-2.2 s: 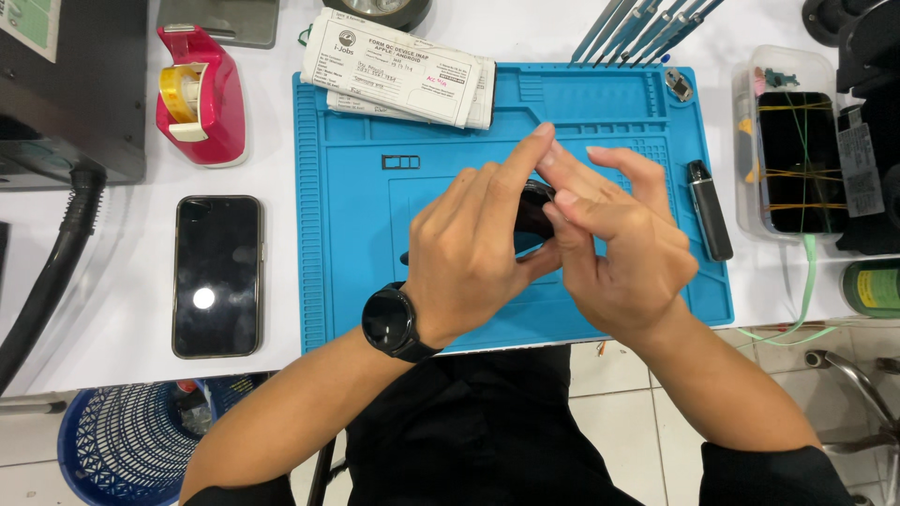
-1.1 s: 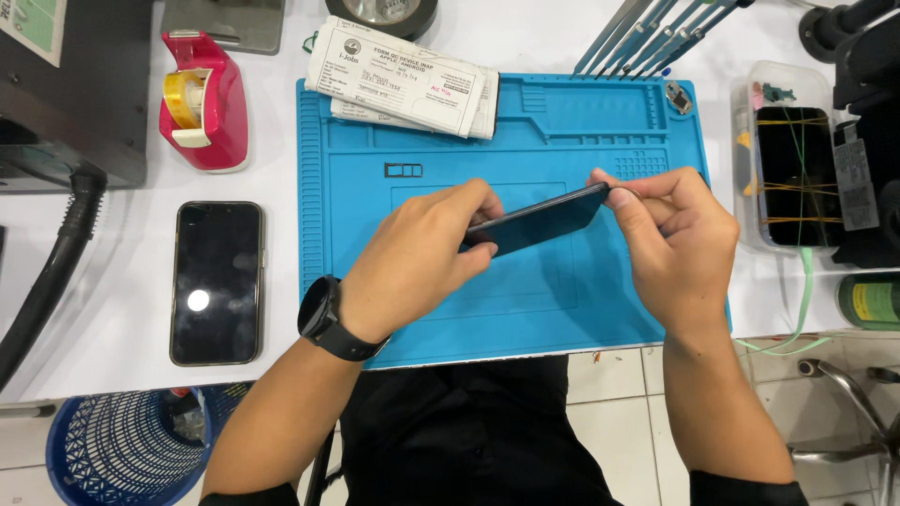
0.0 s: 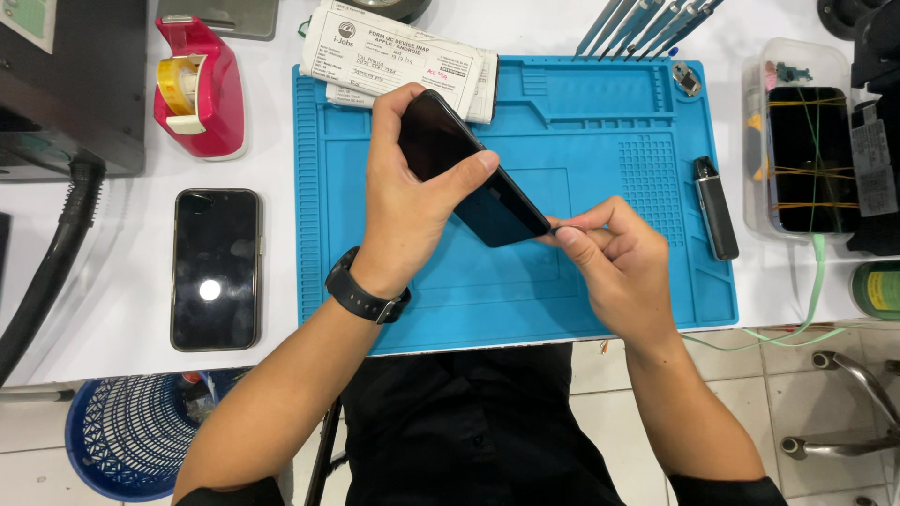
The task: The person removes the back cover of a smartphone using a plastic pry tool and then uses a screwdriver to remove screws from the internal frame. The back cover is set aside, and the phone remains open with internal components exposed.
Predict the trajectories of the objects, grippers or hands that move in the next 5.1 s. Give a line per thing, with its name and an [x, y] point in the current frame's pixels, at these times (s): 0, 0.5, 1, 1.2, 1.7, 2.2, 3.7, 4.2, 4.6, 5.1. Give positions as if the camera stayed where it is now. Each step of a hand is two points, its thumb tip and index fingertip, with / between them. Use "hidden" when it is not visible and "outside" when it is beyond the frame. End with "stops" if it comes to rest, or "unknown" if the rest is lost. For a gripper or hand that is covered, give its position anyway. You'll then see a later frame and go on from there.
black smartphone: [474, 170] [472, 173] [473, 174] [473, 176] [485, 179] [492, 184] [497, 190] [505, 193] [509, 209] [507, 203]
small gray pry pick: [555, 229] [559, 218] [563, 216] [565, 215] [569, 213] [569, 202] [551, 189] [583, 200] [597, 187] [595, 190]
left hand: [491, 158]/[432, 98] [487, 155]/[422, 107] [490, 154]/[425, 122] [491, 156]/[427, 124] [503, 162]/[438, 120] [510, 171]/[453, 120] [495, 165]/[467, 133] [503, 168]/[479, 136] [509, 179]/[496, 148] [538, 219]/[492, 103]
right hand: [563, 231]/[568, 234] [566, 219]/[571, 228] [557, 211]/[564, 222] [551, 212]/[557, 222] [572, 219]/[578, 223] [574, 206]/[576, 203] [549, 196]/[560, 199] [594, 195]/[595, 196] [599, 182]/[599, 169] [583, 290]/[556, 231]

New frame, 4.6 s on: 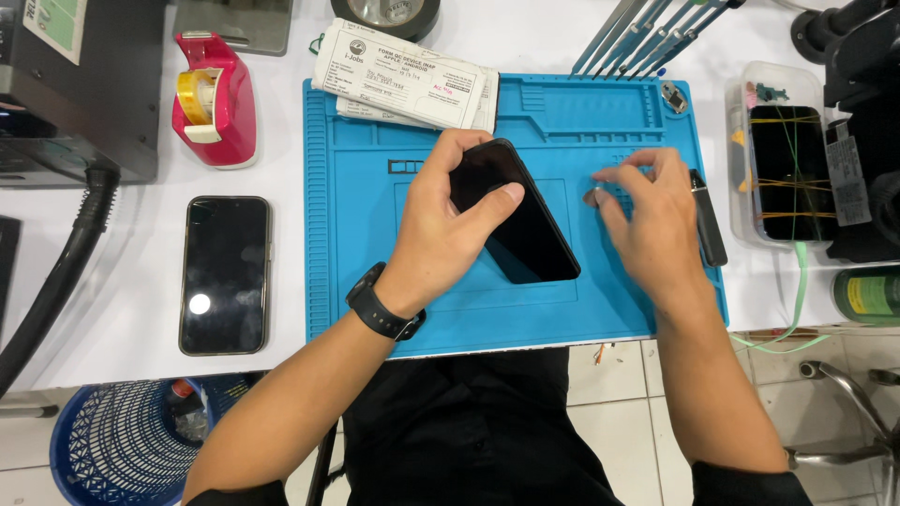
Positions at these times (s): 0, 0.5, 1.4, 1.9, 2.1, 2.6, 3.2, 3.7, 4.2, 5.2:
black smartphone: [515, 214] [511, 209] [508, 210] [500, 195] [502, 196] [504, 196] [513, 204] [504, 204] [506, 207] [511, 210]
left hand: [515, 186]/[502, 157] [543, 223]/[498, 116] [539, 240]/[474, 112] [515, 200]/[444, 103] [518, 203]/[446, 105] [520, 214]/[450, 102] [528, 231]/[463, 102] [534, 231]/[470, 94] [535, 235]/[480, 114] [548, 233]/[491, 154]
right hand: [595, 191]/[595, 179] [583, 292]/[557, 236] [573, 292]/[553, 241] [538, 282]/[532, 243] [541, 274]/[536, 241] [557, 273]/[543, 235] [562, 276]/[548, 241] [566, 279]/[548, 238] [564, 281]/[551, 242] [594, 207]/[604, 198]

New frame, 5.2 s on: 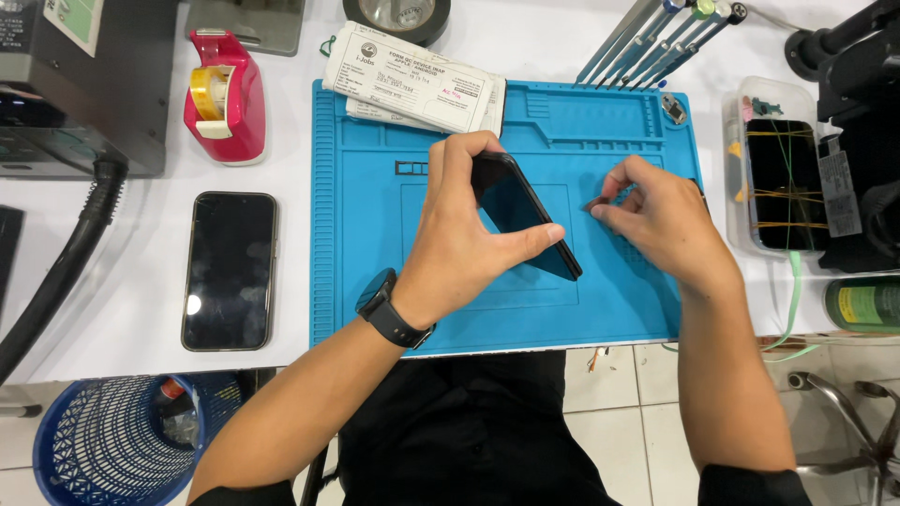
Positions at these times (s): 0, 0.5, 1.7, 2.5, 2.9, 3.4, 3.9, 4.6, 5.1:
black smartphone: [522, 211] [533, 211] [530, 205] [523, 203] [524, 203] [508, 198] [478, 190] [512, 213] [513, 213]
small gray pry pick: [596, 205] [569, 200] [566, 181] [552, 174] [567, 188] [548, 252] [559, 236] [578, 208] [569, 210]
left hand: [558, 233]/[504, 155] [555, 216]/[515, 166] [535, 198]/[521, 163] [534, 201]/[518, 173] [531, 192]/[513, 168] [504, 174]/[490, 144] [515, 181]/[462, 116] [556, 223]/[515, 141] [539, 204]/[513, 147]
right hand: [598, 212]/[608, 203] [574, 203]/[592, 182] [569, 187]/[578, 193] [556, 181]/[569, 191] [579, 188]/[588, 204] [554, 255]/[553, 251] [507, 260]/[506, 254] [591, 205]/[595, 201] [583, 214]/[587, 209]

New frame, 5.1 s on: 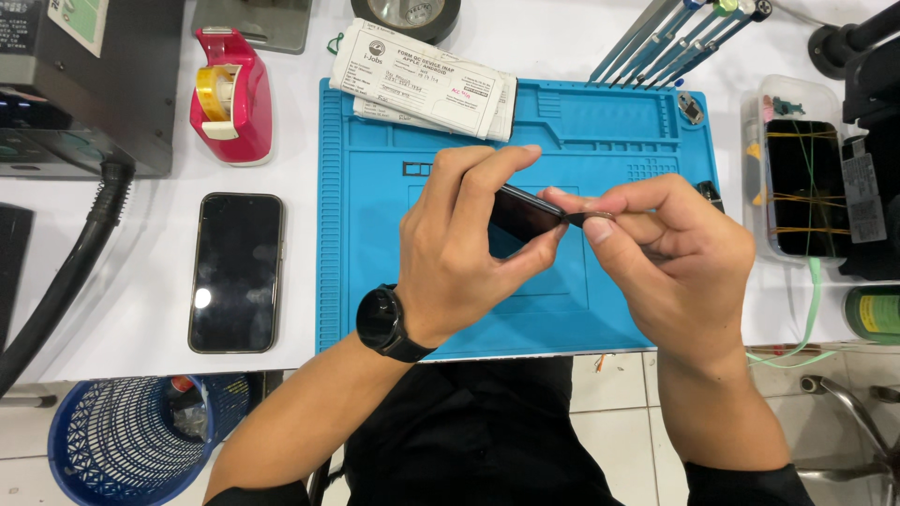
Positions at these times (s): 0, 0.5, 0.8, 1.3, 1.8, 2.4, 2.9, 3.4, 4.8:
black smartphone: [525, 219] [542, 221] [535, 221] [509, 184] [491, 226] [496, 229] [465, 226] [470, 229] [472, 239]
black phone back cover: hidden hidden hidden hidden hidden [510, 224] [486, 218] [489, 226] [488, 234]
small gray pry pick: [582, 216] [570, 206] [582, 212] [618, 190] [614, 199] [611, 207] stops
left hand: [551, 210]/[525, 153] [549, 201]/[545, 183] [565, 222]/[529, 151] [555, 220]/[472, 90] [519, 178]/[474, 109] [503, 159]/[515, 145] [461, 147]/[505, 112] [470, 156]/[503, 116] [476, 162]/[497, 133]
right hand: [597, 221]/[601, 216] [594, 217]/[593, 220] [594, 214]/[600, 210] [636, 183]/[630, 186] [576, 253]/[575, 213] [511, 306]/[509, 220] [461, 321]/[497, 203] [480, 309]/[503, 202] [477, 317]/[499, 213]

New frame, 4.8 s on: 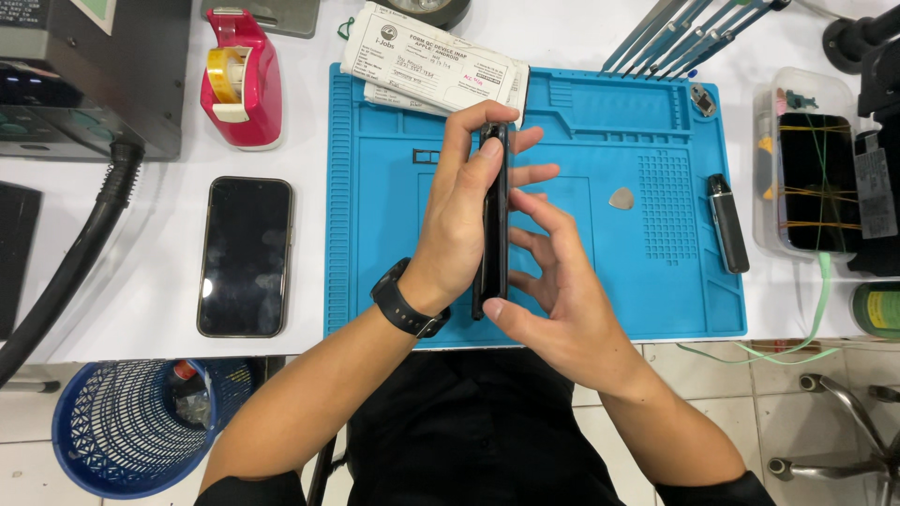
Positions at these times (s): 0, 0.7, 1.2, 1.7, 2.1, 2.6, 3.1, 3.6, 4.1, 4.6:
black smartphone: [485, 225] [506, 231] [523, 240] [536, 206] [519, 191] [567, 179] [568, 173] [553, 184] [555, 191] [560, 195]
black phone back cover: [501, 219] [483, 284] [486, 297] [507, 282] hidden hidden hidden hidden hidden [531, 192]
left hand: [492, 145]/[512, 118] [524, 163]/[545, 121] [539, 169]/[560, 131] [559, 201]/[539, 121] [530, 166]/[474, 102] [537, 229]/[553, 98] [536, 241]/[550, 100] [520, 226]/[529, 114] [518, 216]/[525, 142] [524, 206]/[534, 113]
right hand: [488, 303]/[512, 199] [494, 258]/[539, 128] [523, 258]/[546, 144] [537, 257]/[564, 132] [533, 263]/[562, 168] [533, 284]/[591, 152] [532, 279]/[594, 148] [522, 276]/[595, 144] [535, 286]/[598, 153] [546, 299]/[591, 163]

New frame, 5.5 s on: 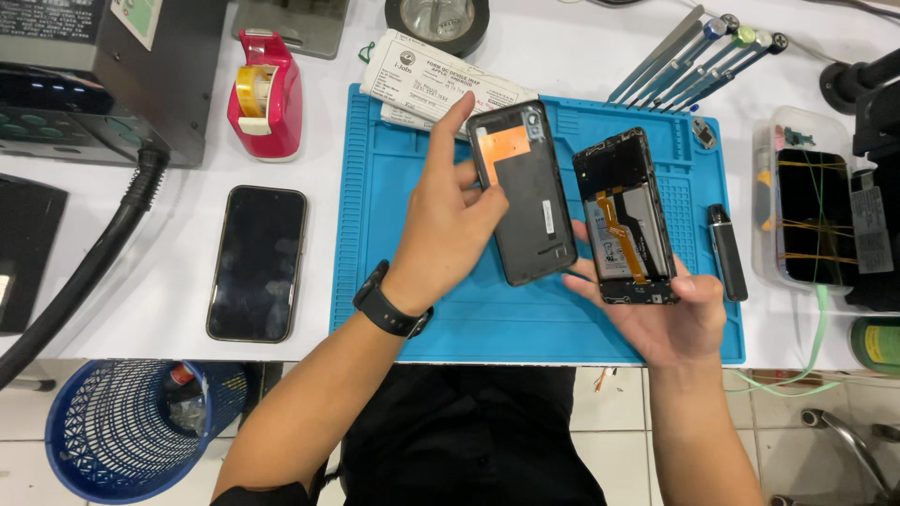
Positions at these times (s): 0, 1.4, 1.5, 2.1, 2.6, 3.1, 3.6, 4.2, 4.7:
black smartphone: [626, 218] [641, 218] [641, 219] [628, 225] [590, 272] [543, 278] [542, 277] [551, 276] [555, 275]
black phone back cover: [522, 193] [440, 181] [444, 183] [458, 185] stops
small gray pry pick: [627, 224] [627, 224] [627, 224] [627, 224] [627, 224] [627, 224] [627, 224] [649, 202] [661, 194]
left hand: [503, 181]/[471, 97] [420, 195]/[368, 131] [444, 211]/[370, 132] [435, 217]/[386, 139] [541, 319]/[534, 175] [504, 322]/[497, 232] [505, 317]/[495, 232] [519, 314]/[500, 233] [523, 313]/[502, 232]
right hand: [672, 282]/[607, 208] [706, 262]/[622, 206] [706, 261]/[623, 205] [703, 242]/[616, 210] [664, 256]/[573, 262] [628, 270]/[599, 258] [652, 232]/[644, 224] [658, 203]/[662, 206] [757, 88]/[756, 83]

